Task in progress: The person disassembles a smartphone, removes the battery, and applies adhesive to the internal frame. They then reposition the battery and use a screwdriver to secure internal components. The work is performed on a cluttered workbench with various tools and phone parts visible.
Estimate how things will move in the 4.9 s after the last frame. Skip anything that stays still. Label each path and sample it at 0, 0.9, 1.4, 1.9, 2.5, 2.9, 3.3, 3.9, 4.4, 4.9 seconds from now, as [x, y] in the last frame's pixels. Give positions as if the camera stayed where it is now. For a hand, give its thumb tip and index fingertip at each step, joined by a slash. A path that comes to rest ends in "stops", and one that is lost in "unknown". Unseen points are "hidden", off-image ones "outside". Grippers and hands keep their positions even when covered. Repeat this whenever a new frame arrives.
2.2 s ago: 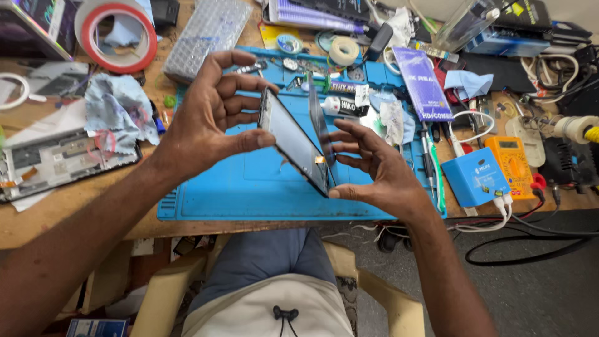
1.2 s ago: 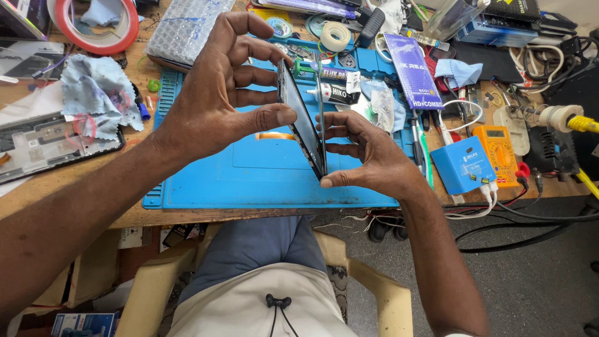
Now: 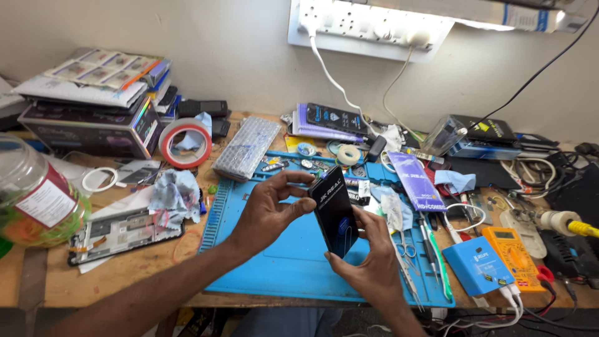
opened smartphone with black screen: [334, 213] [343, 201] [337, 196] [329, 209] [334, 217] [334, 221] [329, 216] [396, 214] [492, 213] [547, 264]
flat purple screen packet: [416, 182] [416, 182] [416, 182] [416, 182] [416, 182] [416, 182] [416, 182] [416, 182] [416, 182] [441, 186]
left hand: [315, 205]/[315, 178] [310, 185]/[307, 175] [320, 225]/[317, 226] [314, 213]/[316, 206] [322, 194]/[327, 178] [326, 195]/[328, 187] [309, 183]/[313, 175] [265, 192]/[265, 160] [326, 169]/[333, 164] [418, 176]/[434, 170]
right hand: [328, 255]/[352, 205] [349, 244]/[353, 238] [345, 232]/[346, 215] [337, 239]/[341, 226] [349, 216]/[355, 198] [356, 199]/[357, 188] [341, 233]/[357, 208] [414, 235]/[421, 218] [507, 255]/[531, 243] [566, 324]/[597, 316]

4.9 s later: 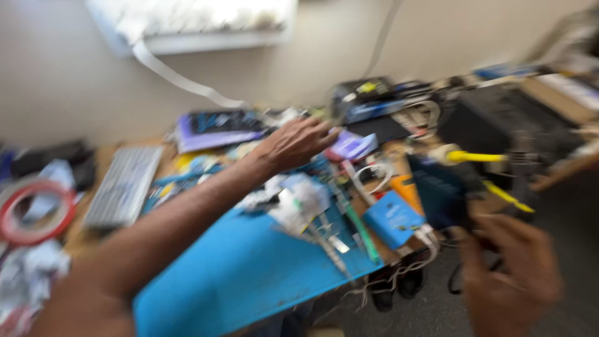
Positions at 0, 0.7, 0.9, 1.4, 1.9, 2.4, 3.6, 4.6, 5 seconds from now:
opened smartphone with black screen: [442, 195] [217, 242] [217, 245] [221, 247] [222, 242] [215, 253] [198, 251] stops
flat purple screen packet: [350, 146] [227, 233] [233, 235] [247, 234] stops
left hand: [322, 144]/[335, 134] [180, 281]/[162, 237] [187, 284]/[172, 231] [189, 279]/[185, 243] [203, 282]/[185, 231] [188, 287]/[177, 240] [187, 295]/[176, 253] stops
right hand: [464, 242]/[483, 228] [248, 265]/[225, 252] [255, 261]/[241, 228] [263, 263]/[246, 208] [267, 286]/[262, 224] [256, 262]/[244, 239] [220, 258]/[196, 256] [221, 257]/[195, 254] [214, 258]/[200, 249]

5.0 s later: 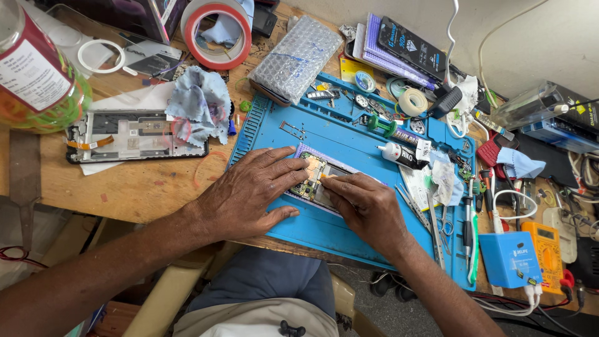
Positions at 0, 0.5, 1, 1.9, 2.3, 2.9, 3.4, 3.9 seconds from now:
opened smartphone with black screen: [323, 183] [322, 183] [320, 181] [332, 198] [326, 206] [328, 201] [326, 201] [334, 188]
flat purple screen packet: [319, 175] [319, 175] [319, 175] [328, 193] [335, 199] [340, 193] stops
left hand: [294, 215]/[306, 172] [293, 216]/[306, 173] [294, 215]/[306, 173] [288, 194]/[308, 168] [293, 178]/[309, 152] [292, 215]/[315, 197] [292, 213]/[318, 188] [299, 218]/[319, 183]
right hand: [330, 197]/[324, 182] [326, 198]/[320, 186] [325, 200]/[317, 186] [357, 206]/[354, 186] [325, 189]/[316, 175] [321, 182]/[317, 173] [311, 263]/[326, 224] [315, 247]/[328, 198]

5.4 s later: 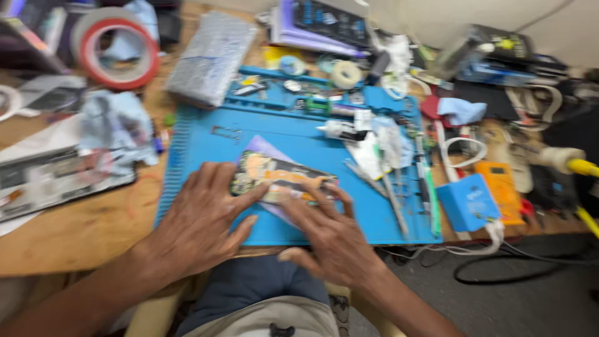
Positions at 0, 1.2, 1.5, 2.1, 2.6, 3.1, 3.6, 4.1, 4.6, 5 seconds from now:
opened smartphone with black screen: [284, 183] [310, 214] [310, 214] [310, 214] [310, 214] [278, 195] [269, 193] [271, 193] [274, 191] [277, 191]
black and white glue tube: [344, 130] [344, 130] [347, 134] [356, 170] [308, 191] [314, 193] [294, 201] [296, 203] [304, 203] [315, 208]
left hand: [250, 224]/[266, 182] [289, 157]/[303, 130] [331, 151]/[336, 130] [306, 199]/[327, 156] [304, 199]/[312, 182] [248, 216]/[262, 165] [242, 210]/[252, 162] stops
right hand: [281, 254]/[289, 197] [382, 197]/[389, 188] [414, 214]/[420, 203] [360, 167]/[359, 148] [320, 195]/[322, 179] [319, 202]/[320, 177] [298, 209]/[294, 185] [304, 210]/[296, 190] [311, 210]/[307, 193] [320, 214]/[316, 195]

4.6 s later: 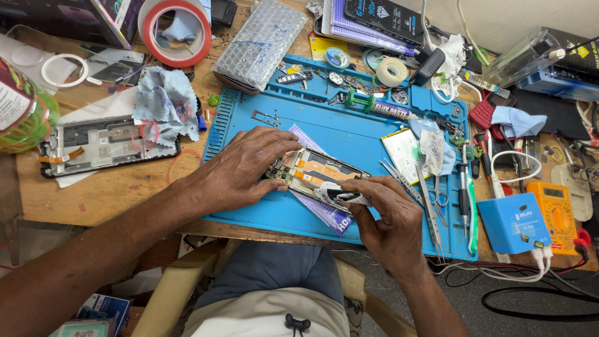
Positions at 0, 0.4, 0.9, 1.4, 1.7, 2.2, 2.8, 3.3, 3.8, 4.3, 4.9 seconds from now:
opened smartphone with black screen: [316, 176] [319, 177] [324, 177] [320, 178] [312, 180] [315, 179] [318, 178] [320, 174] [320, 175] [309, 219] [309, 219]
black and white glue tube: [343, 195] [353, 201] [369, 208] [383, 207] [340, 190] [352, 197] [354, 160] [360, 164] [363, 165] [427, 172] [435, 202]
left hand: [281, 191]/[297, 145] [280, 190]/[298, 145] [282, 190]/[298, 144] [282, 188]/[297, 142] [282, 190]/[299, 142] [281, 189]/[299, 141] [277, 187]/[304, 162] [276, 185]/[305, 161] [276, 183]/[304, 159] [266, 162]/[291, 123] [190, 116]/[204, 108]
right hand: [348, 202]/[347, 185] [357, 208]/[356, 188] [372, 213]/[372, 197] [385, 218]/[388, 195] [345, 198]/[346, 176] [357, 203]/[359, 181] [355, 167]/[360, 152] [360, 168]/[364, 153] [364, 169]/[369, 153] [430, 180]/[435, 171] [447, 207]/[444, 195]

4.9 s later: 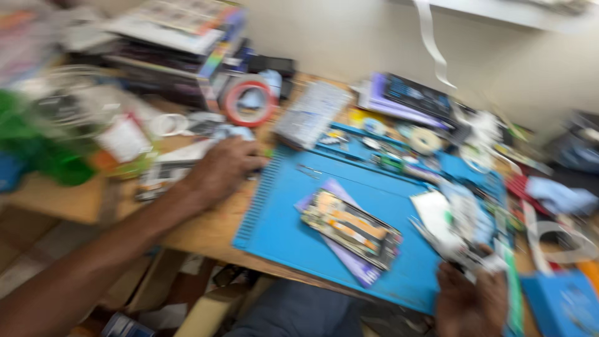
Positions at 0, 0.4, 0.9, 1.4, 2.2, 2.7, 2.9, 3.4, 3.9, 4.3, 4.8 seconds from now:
black and white glue tube: [471, 259] [453, 241] [445, 238] [333, 178] [382, 201] [375, 210] [367, 213] stops
stained light blue cloth: [234, 137] [234, 137] [212, 146] [292, 179] [244, 163] stops
small blue cap: [256, 177] [256, 177] [256, 177] hidden hidden [298, 189] [299, 193] [307, 198] [310, 199] stops
left hand: [252, 173]/[262, 167] [211, 141]/[224, 129] [203, 125]/[203, 122] [273, 159]/[276, 159] [227, 157]/[237, 145] [296, 194]/[304, 185] [298, 196]/[305, 189] [306, 203]/[315, 195] [308, 203]/[316, 196] stops
right hand: [484, 266]/[481, 253] [465, 254]/[467, 237] [453, 248]/[455, 229] [334, 185]/[341, 167] [384, 209]/[398, 191] [380, 215]/[381, 198] [373, 219]/[375, 204] [365, 219]/[369, 203] [366, 218]/[372, 203] [368, 218]/[373, 204] [368, 221]/[377, 206]

